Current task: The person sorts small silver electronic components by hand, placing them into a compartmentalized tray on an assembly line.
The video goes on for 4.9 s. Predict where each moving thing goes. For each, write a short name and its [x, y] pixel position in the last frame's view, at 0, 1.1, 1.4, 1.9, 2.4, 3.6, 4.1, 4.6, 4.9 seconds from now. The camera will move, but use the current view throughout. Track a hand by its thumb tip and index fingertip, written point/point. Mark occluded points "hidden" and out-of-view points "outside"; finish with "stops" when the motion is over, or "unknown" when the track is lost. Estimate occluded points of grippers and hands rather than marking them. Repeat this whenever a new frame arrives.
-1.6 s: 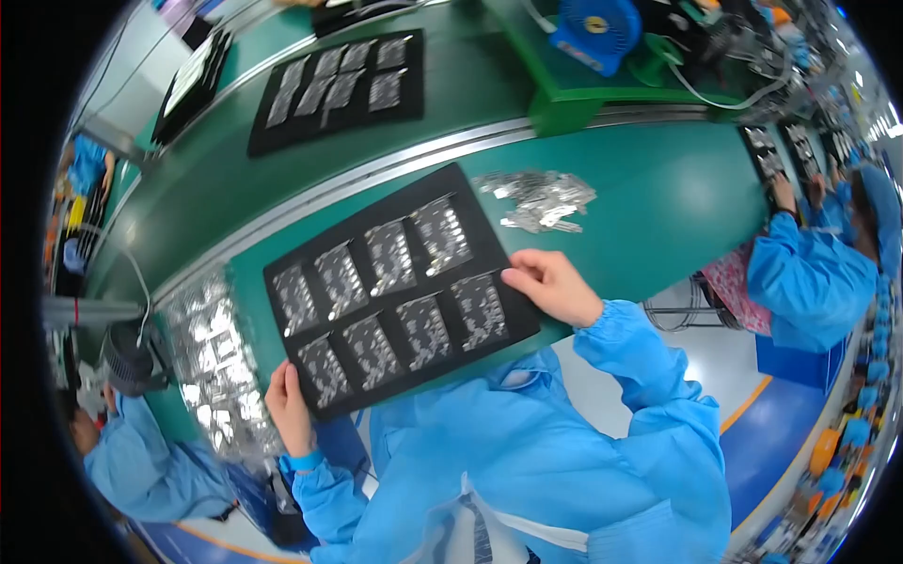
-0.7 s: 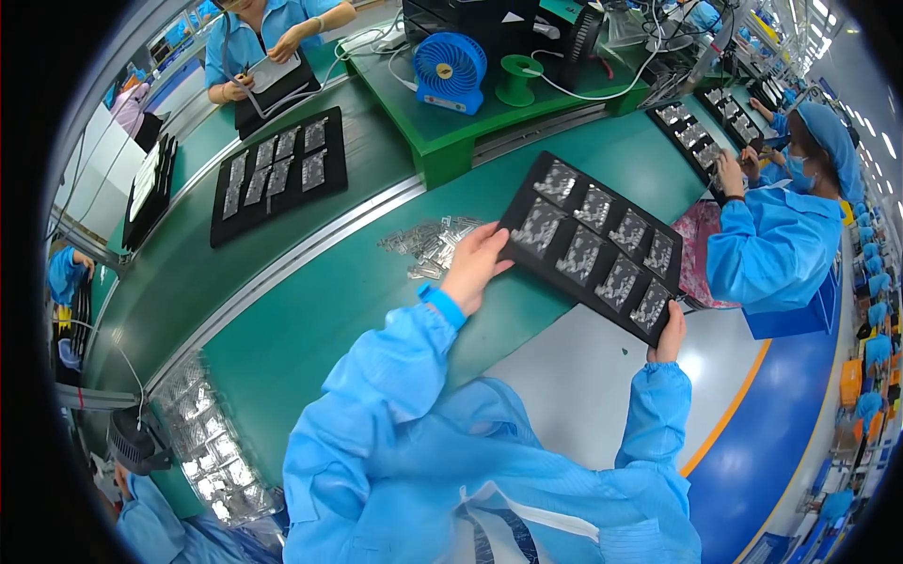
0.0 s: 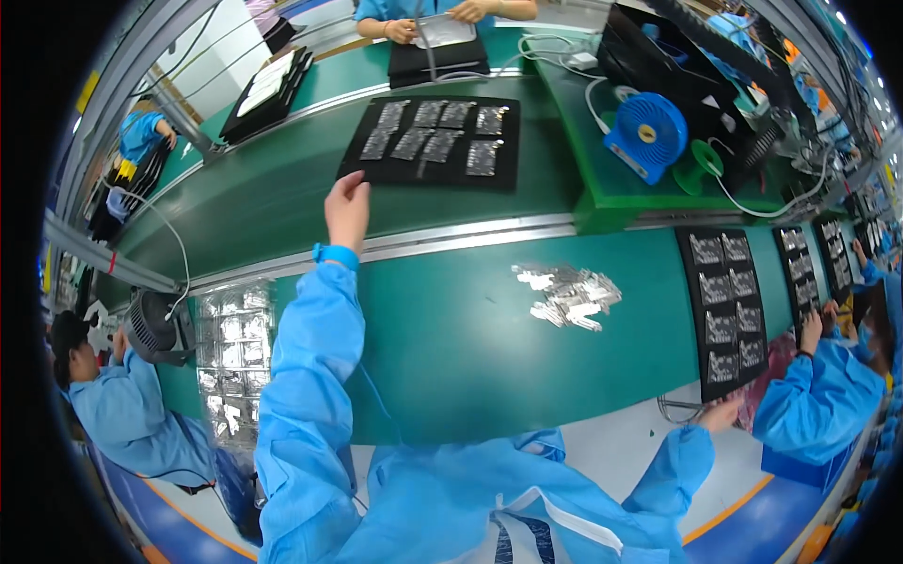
black foam tray with tape strip: [435, 140] [406, 263] [427, 336] [431, 308] [413, 340] stops
small black circuit board: [483, 158] [454, 245] [431, 282] [371, 249] [332, 292] [326, 323] [325, 331] [332, 315] [332, 309]
small black circuit board: [440, 145] [413, 264] [423, 322] [393, 283] [367, 312] stops
small black circuit board: [411, 144] [393, 280] [430, 353] [428, 297] [406, 321] stops
small black circuit board: [377, 142] [374, 303] [438, 392] [480, 312] [458, 302] stops
small black circuit board: [490, 120] [418, 211] [387, 278] [352, 298] hidden hidden hidden [342, 373] [342, 373]
small black circuit board: [456, 114] [382, 233] [384, 315] [371, 328] [372, 377] stops
small black circuit board: [427, 113] [364, 248] [386, 345] [403, 342] [409, 377] stops
small black circuit board: [392, 114] [331, 279] [386, 391] [447, 364] [457, 373] stops
small silver metal bracket: hidden hidden hidden hidden hidden [349, 344] [347, 355] [331, 291] [329, 285]
left hand: [365, 183]/[361, 173] [402, 360]/[397, 353] [388, 439]/[386, 435] [369, 426]/[369, 419] [343, 309]/[323, 285] [346, 354]/[341, 348] [344, 360]/[337, 355] [329, 309]/[323, 299] [328, 299]/[320, 286]
right hand: [736, 399]/[728, 399] [438, 321]/[446, 309] [513, 373]/[500, 346] [502, 248]/[478, 231] [482, 229]/[470, 216] [360, 338]/[347, 333] [360, 347]/[349, 346] [344, 292]/[337, 288] [337, 280]/[336, 280]

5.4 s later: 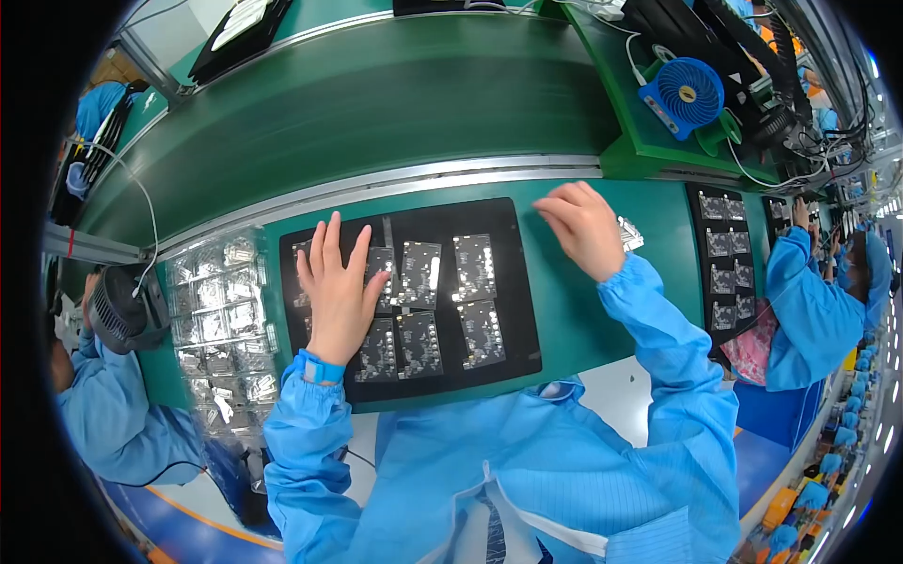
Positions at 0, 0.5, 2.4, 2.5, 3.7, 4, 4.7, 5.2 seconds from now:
small black circuit board: [378, 274] [380, 283] [360, 281] [362, 279] [365, 271] stops
small black circuit board: [419, 274] [419, 274] [419, 274] [419, 274] [432, 282] [415, 273] [428, 279] [423, 252]
small silver metal bracket: hidden [543, 217] [351, 250] [351, 248] hidden hidden hidden hidden
small silver metal bracket: hidden hidden hidden hidden [506, 221] [437, 295] [423, 248] [420, 218]
left hand: [379, 275]/[367, 232] [383, 292]/[365, 260] [355, 263]/[341, 245] [355, 263]/[341, 244] [421, 291]/[414, 284] [422, 309]/[419, 308] [419, 262]/[409, 251] [412, 232]/[406, 217]
right hand: [545, 216]/[541, 208] [547, 222]/[547, 214] [369, 244]/[359, 241] [370, 245]/[360, 241] [515, 227]/[512, 216] [454, 289]/[444, 282] [442, 249]/[431, 237] [452, 219]/[447, 210]

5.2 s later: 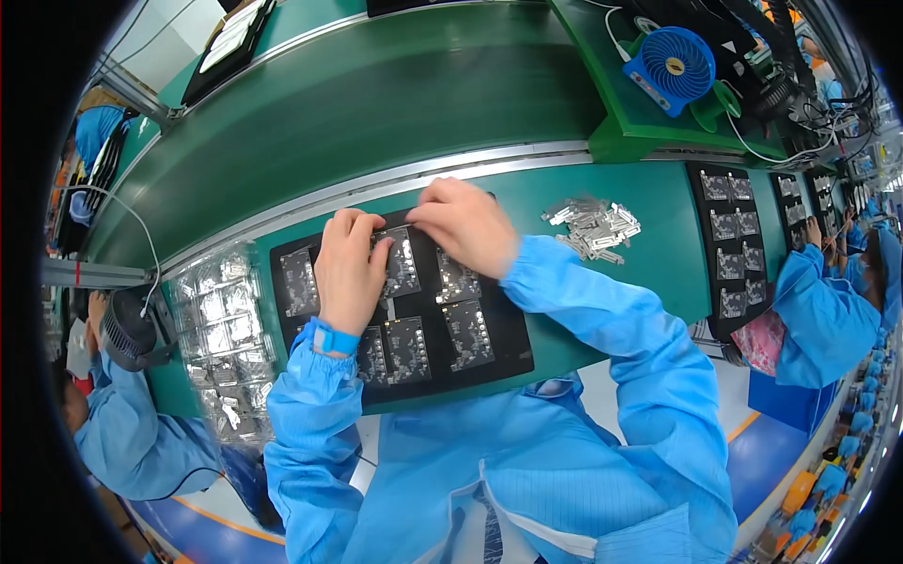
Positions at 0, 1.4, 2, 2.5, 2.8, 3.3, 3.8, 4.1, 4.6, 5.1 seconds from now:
small black circuit board: [398, 262] [396, 285] stops
small black circuit board: [456, 276] [437, 257] [457, 269] [448, 263] [449, 283] stops
small black circuit board: [312, 353] [312, 353] [312, 353] [312, 353] [316, 357] [322, 362] [332, 384] [307, 396] [310, 401] [320, 382]
small silver metal bracket: hidden [456, 279] [452, 241] [448, 230] hidden hidden hidden hidden hidden hidden
small silver metal bracket: hidden hidden hidden hidden hidden [518, 225] [416, 321] [337, 407] [342, 412] [317, 352]
left hand: [387, 243]/[380, 229] [438, 292]/[436, 293] [446, 256]/[435, 241] [425, 266]/[419, 251] [345, 340]/[337, 327] [332, 367]/[302, 338] [331, 392]/[322, 389] [342, 414]/[332, 416] [343, 413]/[333, 415] [321, 361]/[309, 350]
right hand: [426, 227]/[420, 219] [470, 272]/[462, 267] [473, 244]/[461, 234] [535, 204]/[533, 199] [556, 221]/[556, 206] [529, 224]/[526, 217] [422, 328]/[415, 315] [350, 400]/[337, 394] [353, 405]/[337, 401] [338, 353]/[323, 350]

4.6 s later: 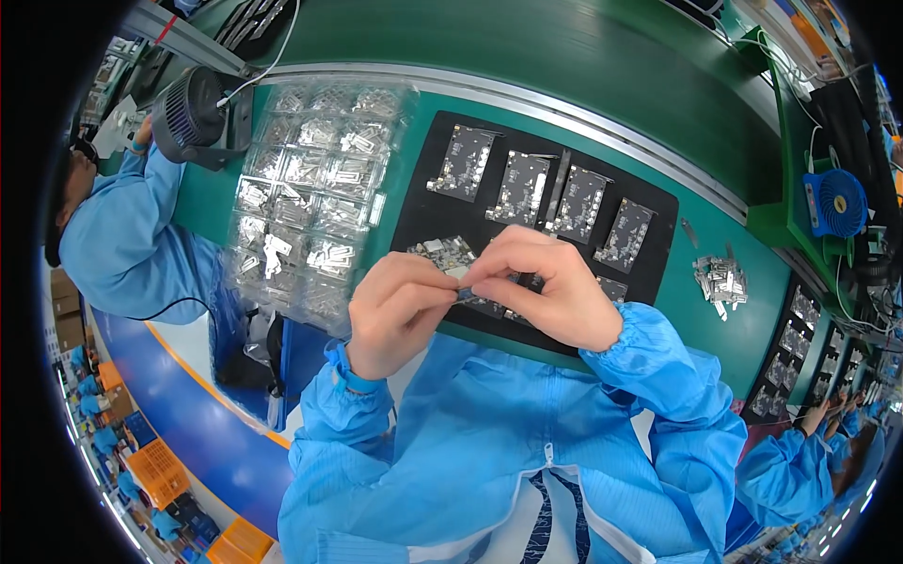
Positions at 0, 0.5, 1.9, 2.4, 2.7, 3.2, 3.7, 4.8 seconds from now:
small black circuit board: [443, 259] [431, 244] [435, 226] stops
small black circuit board: [497, 265] [497, 265] [514, 280] [499, 260] [499, 269] [490, 256] [506, 233] [502, 241]
small black circuit board: [546, 273] [546, 273] [546, 273] [546, 273] [546, 273] [546, 273] [546, 273] [577, 294]
small silver metal bracket: [464, 292] [432, 210] hidden hidden hidden hidden hidden hidden
small silver metal bracket: hidden hidden [548, 286] [518, 293] [514, 292] [490, 218] hidden hidden
left hand: [449, 294]/[447, 291] [427, 222]/[419, 204] [491, 296]/[497, 288] [488, 302]/[499, 305] [488, 296]/[495, 293] [478, 232]/[484, 210] [514, 265]/[532, 233] [541, 304]/[552, 297]
right hand: [483, 290]/[467, 275] [460, 224]/[444, 212] [569, 282]/[563, 269] [535, 291]/[524, 281] [532, 291]/[521, 280] [515, 238]/[505, 222] [698, 247]/[699, 235] [687, 236]/[689, 226]

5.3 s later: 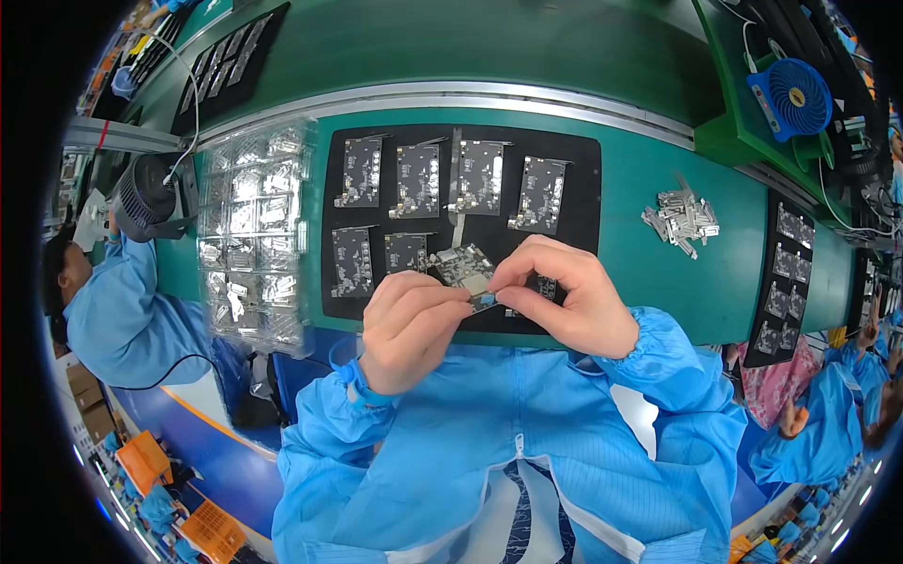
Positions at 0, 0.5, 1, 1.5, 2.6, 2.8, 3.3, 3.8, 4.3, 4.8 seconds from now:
black foam tray with tape strip: [461, 228] [461, 228] [461, 228] [461, 228] [461, 228] [461, 228] [461, 228] [461, 228] [460, 230] [482, 208]
small black circuit board: [416, 180] [416, 180] [416, 180] [416, 180] [416, 180] [416, 180] [416, 180] [416, 180] [416, 180] [431, 164]
small black circuit board: [478, 178] [478, 178] [478, 178] [478, 178] [478, 178] [478, 178] [478, 178] [478, 178] [478, 178] [497, 159]
small black circuit board: [539, 195] [539, 195] [539, 195] [539, 195] [539, 195] [539, 195] [539, 195] [539, 195] [539, 195] [562, 179]
small black circuit board: [405, 252] [405, 252] [405, 252] [405, 252] [405, 252] [405, 252] [405, 252] [405, 252] [405, 252] [419, 269]
small black circuit board: [461, 268] [478, 287] [480, 257] hidden [491, 234] [491, 234] [491, 234] [491, 234] [491, 234] [507, 282]
small black circuit board: [538, 290] [538, 290] [538, 290] [547, 268] [544, 254] [542, 253] [551, 289] [536, 276] [540, 283] [557, 274]
small silver metal bracket: [484, 300] [478, 261] [479, 226] hidden hidden hidden hidden hidden hidden hidden
small silver metal bracket: hidden hidden hidden [647, 203] [564, 290] [565, 289] [561, 261] [541, 238] hidden hidden
left hand: [457, 314]/[463, 304] [462, 279]/[455, 262] [460, 245]/[459, 222] [523, 273]/[534, 232] [539, 297]/[543, 296] [541, 297]/[543, 298] [542, 282]/[537, 265] [527, 258]/[528, 237] [325, 313]/[317, 288] [315, 304]/[298, 284]
right hand: [504, 296]/[496, 286] [504, 268]/[488, 251] [548, 222]/[538, 212] [652, 213]/[655, 203] [580, 285]/[574, 281] [580, 283]/[574, 278] [581, 277]/[572, 257] [561, 245]/[558, 235] [601, 276]/[603, 252] [619, 261]/[623, 236]

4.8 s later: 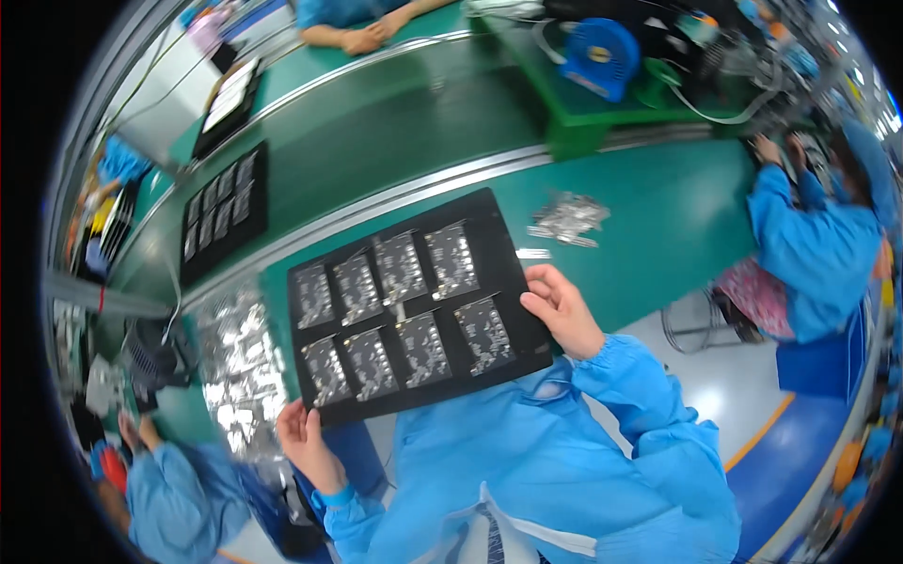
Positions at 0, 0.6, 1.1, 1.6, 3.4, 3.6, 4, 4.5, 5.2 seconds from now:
black foam tray with tape strip: [412, 307] [624, 249] [676, 247] [717, 237] hidden hidden hidden [708, 236] [708, 236]
black foam tray of circuit boards: [223, 207] [223, 207] [223, 207] [223, 207] [326, 205] [353, 189] [386, 255] [367, 365] [389, 313]
small black circuit board: [313, 295] [589, 174] [635, 206] hidden hidden hidden hidden hidden hidden
small black circuit board: [357, 288] [625, 205] [665, 182] hidden hidden hidden hidden hidden hidden
small black circuit board: [401, 266] [656, 223] [684, 211] hidden hidden hidden hidden hidden hidden
small black circuit board: [451, 261] [687, 252] [705, 238] hidden hidden hidden hidden hidden hidden
small black circuit board: [326, 371] [562, 236] [657, 237] hidden hidden hidden hidden hidden hidden
small black circuit board: [371, 364] [599, 264] [680, 269] hidden hidden hidden hidden hidden hidden
small black circuit board: [423, 350] [644, 287] [701, 307] hidden hidden hidden hidden hidden hidden
small black circuit board: [484, 334] [671, 311] [720, 271] hidden hidden hidden hidden hidden hidden
left hand: [311, 415]/[295, 402] [521, 259]/[516, 245] [618, 243]/[604, 210] [525, 351]/[531, 343] [473, 379]/[469, 390] [474, 381]/[471, 389] [472, 369]/[467, 358] [406, 366]/[374, 359] [317, 393]/[288, 358]
right hand: [522, 302]/[519, 281] [700, 308]/[701, 297] [721, 320]/[721, 315] [750, 322]/[755, 321] [411, 137]/[405, 133] [458, 132]/[455, 126] [514, 189]/[524, 185] [455, 390]/[460, 391] [577, 217]/[574, 213]

